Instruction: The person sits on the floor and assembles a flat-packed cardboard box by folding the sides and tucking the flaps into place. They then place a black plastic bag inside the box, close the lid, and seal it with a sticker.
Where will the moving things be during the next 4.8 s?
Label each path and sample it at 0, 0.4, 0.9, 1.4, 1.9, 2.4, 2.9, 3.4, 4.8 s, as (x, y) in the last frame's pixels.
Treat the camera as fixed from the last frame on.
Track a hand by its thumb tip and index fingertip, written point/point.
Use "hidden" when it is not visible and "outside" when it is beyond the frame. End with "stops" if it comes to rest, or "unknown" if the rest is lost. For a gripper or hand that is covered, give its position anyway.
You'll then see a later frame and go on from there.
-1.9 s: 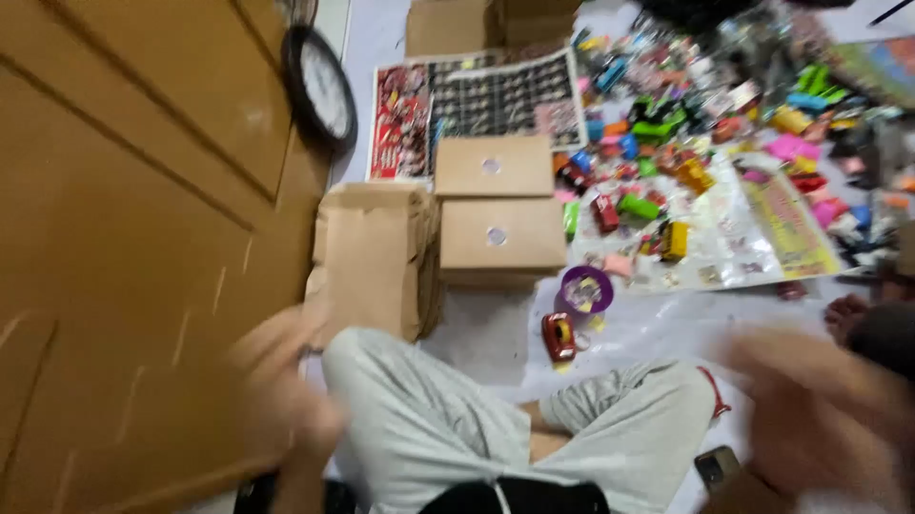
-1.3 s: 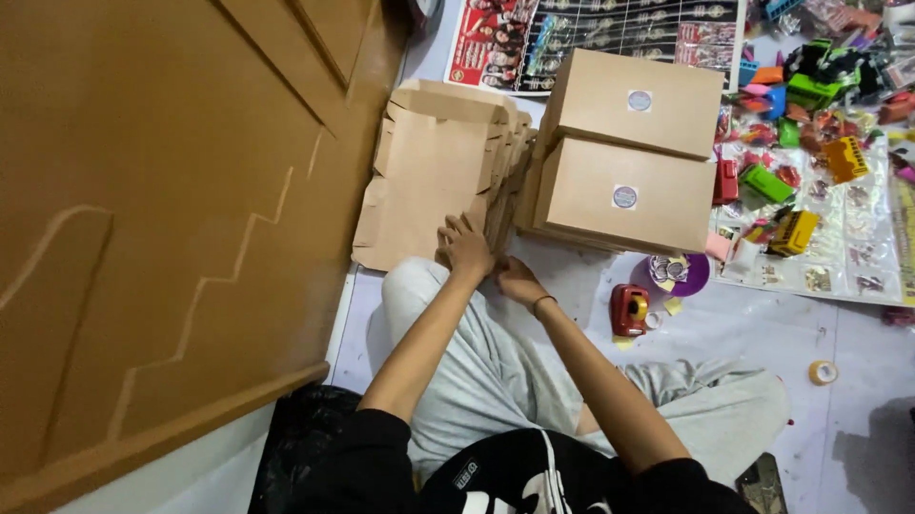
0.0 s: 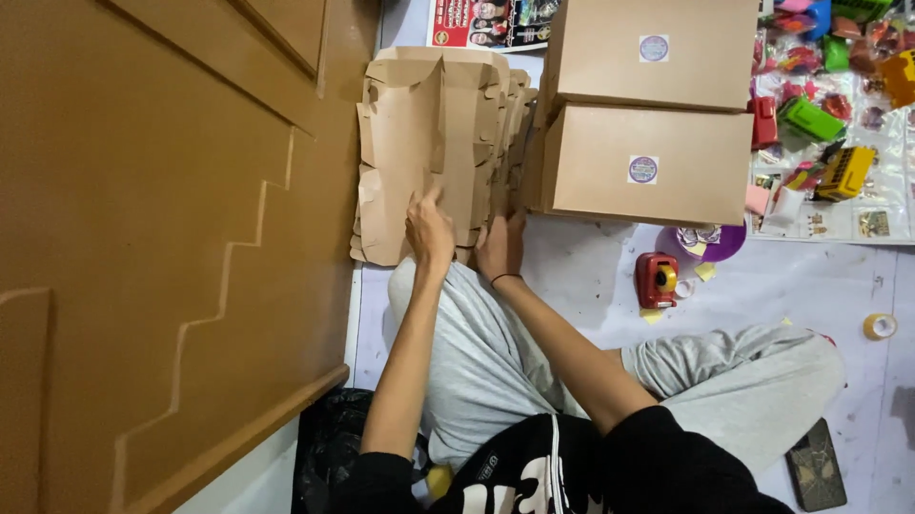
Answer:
brown cardboard box blank with sticker: hidden hidden hidden hidden hidden (441, 121) (458, 97) (591, 283) (745, 413)
bunch of flat cardboard box blanks: (426, 157) (426, 154) (465, 141) (405, 128) (394, 132) (426, 129) (408, 162) (433, 139) (433, 139)
left hand: (433, 214)/(441, 188) (439, 205)/(449, 195) (467, 189)/(446, 191) (404, 200)/(403, 197) (409, 193)/(403, 191) (443, 176)/(423, 183) (416, 169)/(428, 171) (414, 295)/(460, 277) (606, 437)/(590, 340)
right hand: (483, 224)/(498, 199) (482, 216)/(493, 193) (461, 216)/(471, 199) (431, 234)/(428, 211) (414, 235)/(440, 184) (440, 218)/(458, 200) (475, 234)/(481, 239) (708, 427)/(698, 405) (856, 459)/(902, 392)

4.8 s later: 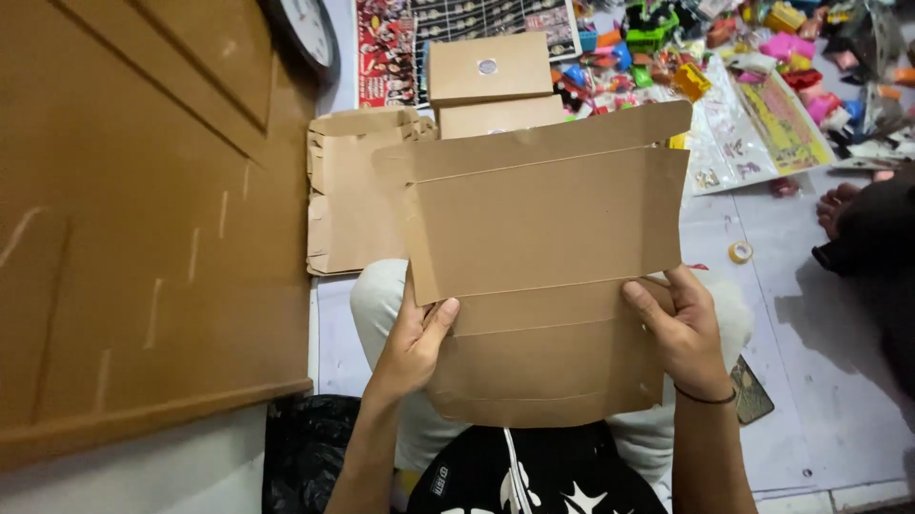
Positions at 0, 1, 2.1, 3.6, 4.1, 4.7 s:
brown cardboard box blank with sticker: (543, 271) (552, 218) (557, 259) (567, 263) stops
left hand: (455, 307)/(428, 245) (452, 241)/(406, 184) (469, 257)/(458, 206) (478, 260)/(466, 208) (481, 262)/(471, 211) (470, 260)/(463, 210)
right hand: (631, 288)/(639, 236) (654, 194)/(659, 154) (567, 200)/(555, 188) (580, 195)/(563, 186) (578, 198)/(566, 204) (581, 193)/(559, 209)

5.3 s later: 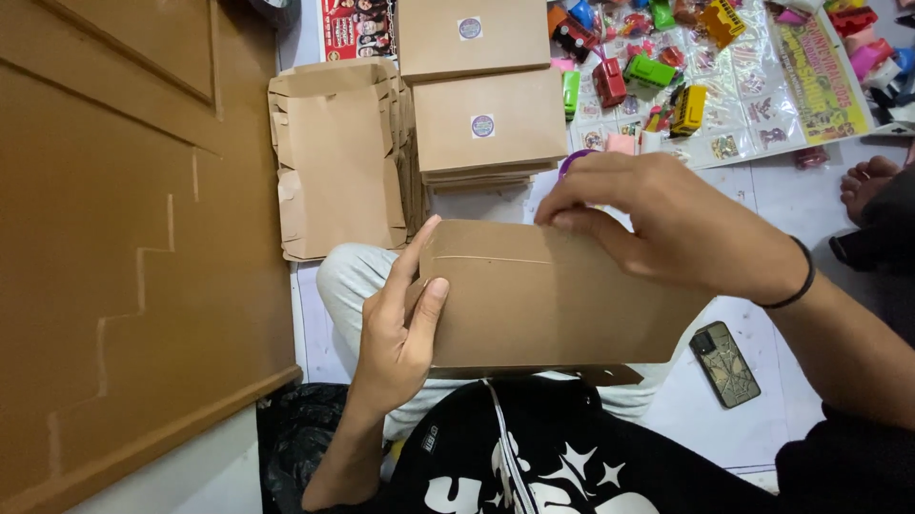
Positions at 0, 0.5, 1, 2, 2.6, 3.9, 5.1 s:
brown cardboard box blank with sticker: (555, 300) (563, 293) (571, 302) (589, 340) (589, 313) (583, 291) (552, 260)
left hand: (439, 286)/(433, 222) (456, 287)/(450, 227) (461, 286)/(456, 226) (459, 302)/(470, 244) (442, 284)/(439, 225) (459, 265)/(445, 208) (445, 213)/(439, 176)
right hand: (571, 223)/(550, 222) (568, 203)/(560, 213) (567, 210)/(563, 220) (594, 270)/(587, 280) (555, 213)/(551, 216) (564, 196)/(556, 180) (653, 217)/(676, 184)

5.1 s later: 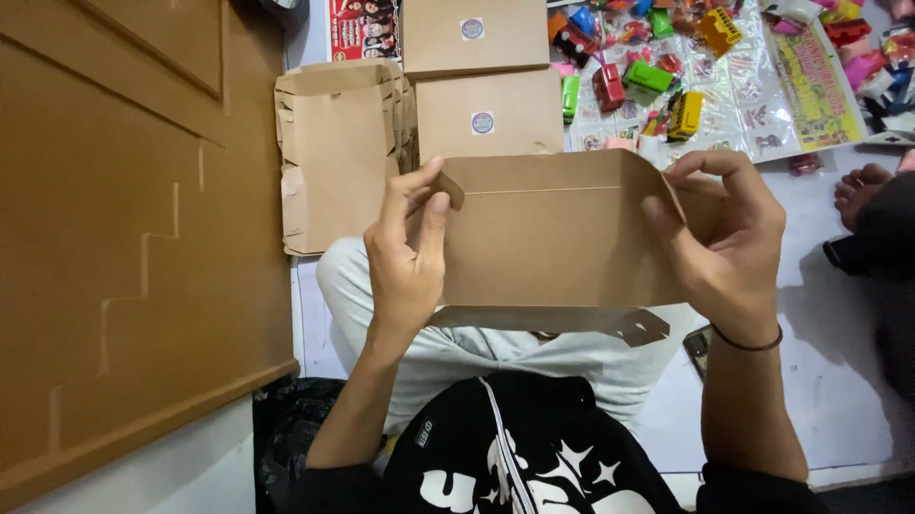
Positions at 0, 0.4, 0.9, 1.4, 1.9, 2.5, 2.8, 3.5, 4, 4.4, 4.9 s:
brown cardboard box blank with sticker: (550, 250) (547, 262) (550, 267) (538, 267) (557, 295) (550, 298) (548, 293) (536, 282) (530, 289) (520, 288) (522, 283)
left hand: (447, 201)/(441, 165) (446, 207)/(443, 182) (457, 214)/(457, 194) (448, 215)/(448, 199) (433, 263)/(467, 229) (416, 239)/(460, 243) (461, 257)/(467, 220) (470, 244)/(484, 223) (473, 258)/(484, 233) (466, 258)/(477, 234) (444, 250)/(453, 224)
right hand: (651, 209)/(673, 177) (657, 215)/(661, 169) (655, 187)/(656, 172) (642, 199)/(633, 178) (676, 237)/(650, 209) (646, 247)/(633, 234) (630, 244)/(638, 219) (552, 271)/(550, 246) (563, 257)/(558, 245) (603, 225)/(599, 224) (744, 199)/(734, 176)

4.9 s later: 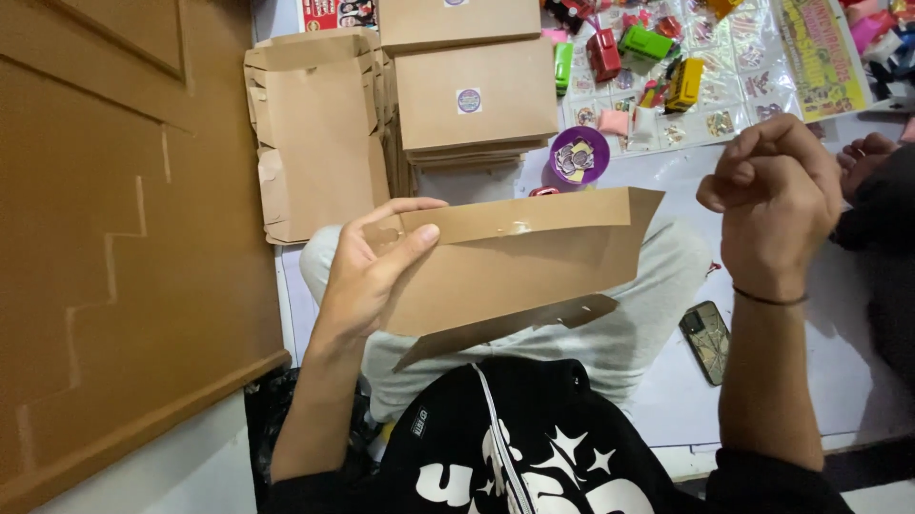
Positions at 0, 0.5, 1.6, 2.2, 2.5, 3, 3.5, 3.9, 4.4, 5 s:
brown cardboard box blank with sticker: (515, 271) (515, 269) (534, 262) (515, 304) (512, 291) (496, 311) (497, 290) (486, 266) (484, 259) (475, 252)
left hand: (431, 238)/(440, 210) (433, 236)/(443, 211) (486, 248)/(461, 170) (473, 258)/(469, 262) (465, 261)/(462, 270) (439, 284)/(434, 293) (441, 252)/(413, 263) (414, 202)/(416, 160) (554, 251)/(511, 222) (524, 239)/(515, 238)
right hand: (752, 175)/(742, 150) (711, 128)/(704, 118) (517, 237)/(524, 230) (546, 259)/(587, 254) (576, 258)/(590, 254) (619, 264)/(648, 268) (613, 254)/(599, 244) (586, 222)/(574, 228) (581, 224)/(573, 223) (561, 229)/(555, 223)

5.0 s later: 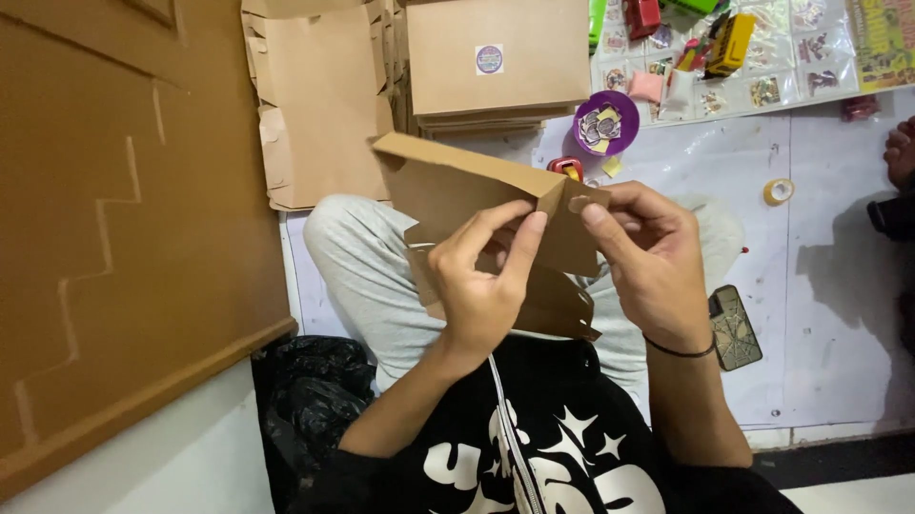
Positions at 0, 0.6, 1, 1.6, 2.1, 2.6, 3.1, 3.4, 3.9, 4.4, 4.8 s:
brown cardboard box blank with sticker: (489, 228) (496, 229) (495, 230) (497, 227) (496, 232) (497, 228) (499, 224) (497, 227) (506, 219) (489, 210) (556, 191)
left hand: (545, 217)/(535, 215) (549, 223)/(545, 224) (552, 224)/(547, 222) (556, 228)/(551, 221) (561, 230)/(553, 219) (560, 238)/(550, 218) (552, 234)/(538, 218) (551, 230)/(542, 227) (541, 209)/(532, 214) (610, 184)/(609, 172) (448, 150)/(326, 129)
right hand: (585, 206)/(580, 199) (566, 208)/(564, 198) (562, 209)/(562, 198) (563, 219)/(567, 202) (567, 218)/(571, 207) (556, 225)/(554, 217) (552, 228)/(547, 218) (554, 225)/(549, 213) (561, 230)/(562, 203) (578, 202)/(615, 142) (685, 147)/(671, 136)

